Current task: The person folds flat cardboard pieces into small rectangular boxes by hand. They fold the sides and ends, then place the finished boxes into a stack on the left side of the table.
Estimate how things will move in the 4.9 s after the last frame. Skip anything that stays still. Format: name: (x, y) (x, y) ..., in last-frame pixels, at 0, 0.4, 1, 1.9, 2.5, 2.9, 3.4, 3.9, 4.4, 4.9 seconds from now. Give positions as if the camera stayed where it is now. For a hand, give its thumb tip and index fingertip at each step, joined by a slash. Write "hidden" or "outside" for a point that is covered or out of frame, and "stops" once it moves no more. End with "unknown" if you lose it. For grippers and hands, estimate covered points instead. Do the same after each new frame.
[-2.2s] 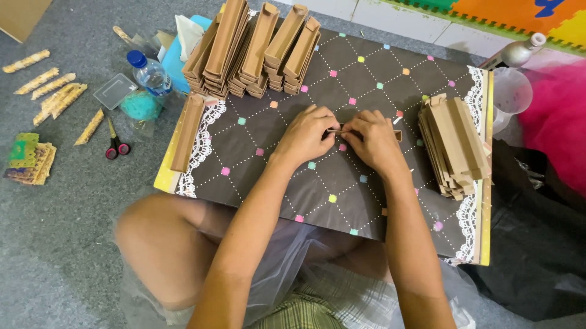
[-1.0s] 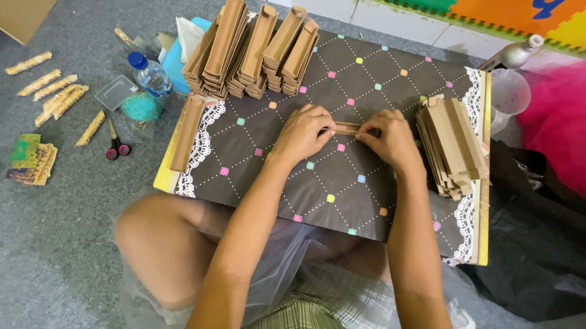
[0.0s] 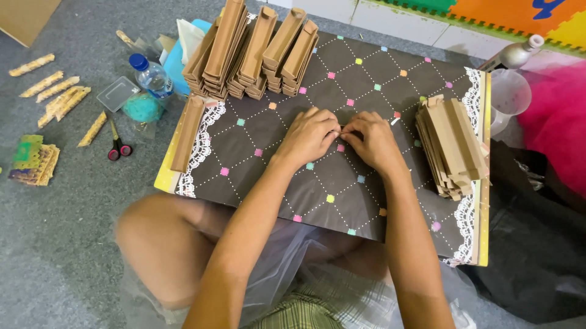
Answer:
brown cardboard box: (344, 132) (341, 124) (340, 126) (336, 129) (342, 126) (336, 151) (318, 147) (335, 153) stops
left hand: (334, 136)/(333, 136) (329, 131)/(328, 129) (329, 131)/(329, 128) (337, 141)/(340, 138) (333, 147)/(338, 140) (323, 164)/(324, 158) (310, 153)/(309, 149) (325, 162)/(324, 158) (330, 163)/(329, 159) (332, 165)/(335, 158)
right hand: (343, 138)/(345, 135) (344, 135)/(348, 132) (348, 137)/(354, 135) (343, 163)/(350, 153) (342, 170)/(341, 162) (344, 156)/(342, 148) (324, 158)/(328, 152) (336, 165)/(340, 163) stops

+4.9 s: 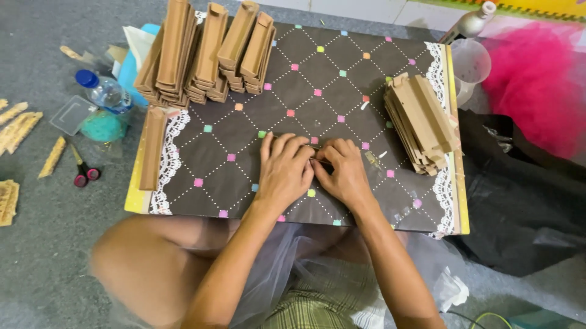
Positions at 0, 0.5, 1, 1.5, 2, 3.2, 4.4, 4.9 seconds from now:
brown cardboard box: (313, 152) (299, 143) (306, 140) (313, 157) (315, 159) (309, 145) (286, 167) (285, 172)
left hand: (307, 162)/(310, 155) (298, 160)/(302, 154) (305, 155)/(303, 153) (304, 170)/(307, 163) (306, 167)/(307, 162) (316, 173)/(304, 165) (262, 170)/(270, 167) (280, 172)/(279, 171)
right hand: (313, 163)/(319, 160) (313, 171)/(324, 172) (306, 185)/(310, 177) (312, 167)/(318, 162) (314, 170)/(321, 167) (319, 174)/(318, 164) (318, 168)/(319, 166) (309, 172)/(311, 169)

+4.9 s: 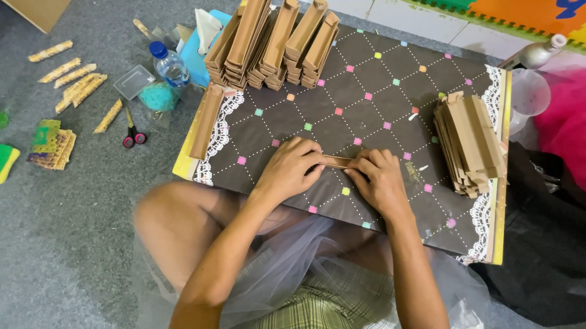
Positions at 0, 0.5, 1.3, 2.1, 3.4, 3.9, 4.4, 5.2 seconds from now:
brown cardboard box: (336, 162) (311, 155) (217, 125) stops
brown cardboard box blank: (473, 137) (473, 137) (473, 137) (473, 137) (346, 157) (346, 159) (348, 158) (351, 166)
left hand: (320, 166)/(319, 164) (287, 165)/(291, 166) (219, 158)/(211, 154) (350, 178)/(355, 164) (355, 191)/(359, 164) (347, 188)/(333, 154) (335, 181)/(326, 161) (334, 181)/(335, 179)
right hand: (347, 170)/(350, 169) (347, 169)/(350, 155) (348, 166)/(353, 164) (386, 158)/(389, 152) (366, 187)/(366, 182) (371, 189)/(370, 186) (372, 188)/(379, 177) (363, 187)/(363, 185)

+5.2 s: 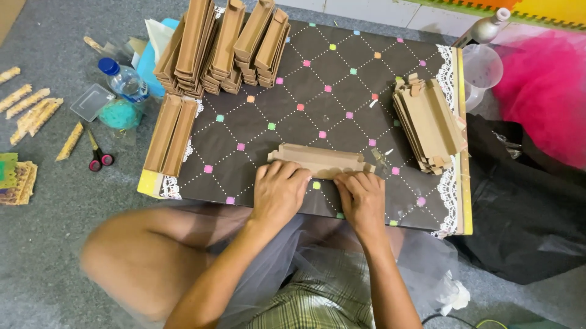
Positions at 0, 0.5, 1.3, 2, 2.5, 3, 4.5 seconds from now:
left hand: (307, 179)/(308, 177) (305, 172)/(303, 167) (298, 163)/(307, 150) (314, 184)/(306, 156) (307, 187)/(310, 159) (308, 168)/(305, 167) (303, 175)/(311, 172)
right hand: (335, 181)/(336, 179) (332, 174)/(334, 170) (339, 169)/(335, 152) (330, 177)/(337, 158) (322, 179)/(324, 173) (325, 165)/(322, 159) (330, 172)/(335, 167)

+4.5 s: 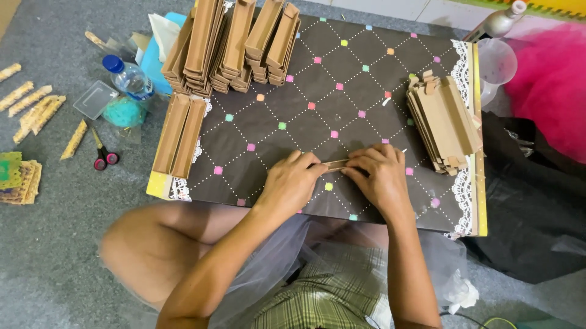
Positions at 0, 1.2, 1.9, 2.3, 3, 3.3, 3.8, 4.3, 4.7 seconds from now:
brown cardboard box blank: (335, 165) (321, 178) (322, 183) (322, 183) (323, 184) (335, 178) (326, 162) (324, 163) (322, 169)
left hand: (314, 174)/(322, 171) (318, 168)/(320, 138) (317, 167)/(319, 137) (320, 167)/(320, 136) (308, 154)/(319, 139) (310, 162)/(314, 145) (301, 171)/(303, 164) (320, 180)/(320, 161) (330, 178)/(320, 153)
right hand: (343, 171)/(348, 167) (332, 153)/(332, 135) (333, 144)/(328, 141) (326, 145)/(328, 143) (320, 157)/(326, 141) (322, 172)/(328, 155) (346, 175)/(344, 170) (354, 159)/(358, 148) (332, 159)/(338, 145)

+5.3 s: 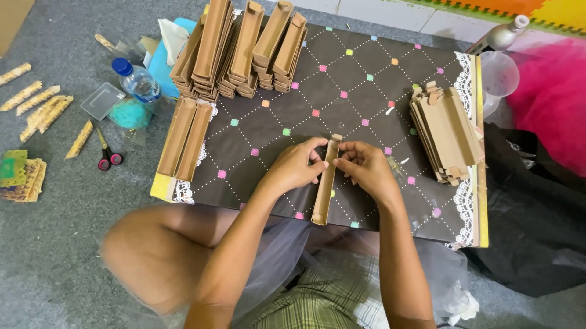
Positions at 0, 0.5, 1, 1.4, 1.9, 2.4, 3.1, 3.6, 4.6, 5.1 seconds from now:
brown cardboard box blank: (326, 181) (326, 182) (326, 187) (326, 188) (328, 188) (340, 181) (329, 170) (331, 171) (332, 171) (334, 182)
left hand: (321, 166)/(327, 143) (323, 169)/(331, 148) (325, 170)/(328, 146) (323, 171)/(331, 151) (324, 168)/(332, 146) (314, 159)/(322, 147) (313, 175)/(313, 170) (313, 178)/(314, 175) (328, 189)/(326, 170) (329, 186)/(328, 162)
right hand: (336, 165)/(339, 151) (335, 167)/(336, 147) (335, 167)/(338, 150) (333, 157)/(336, 154) (339, 154)/(335, 149) (328, 174)/(331, 146) (339, 182)/(342, 179) (346, 183)/(347, 176) (348, 160)/(351, 146) (332, 164)/(335, 164)

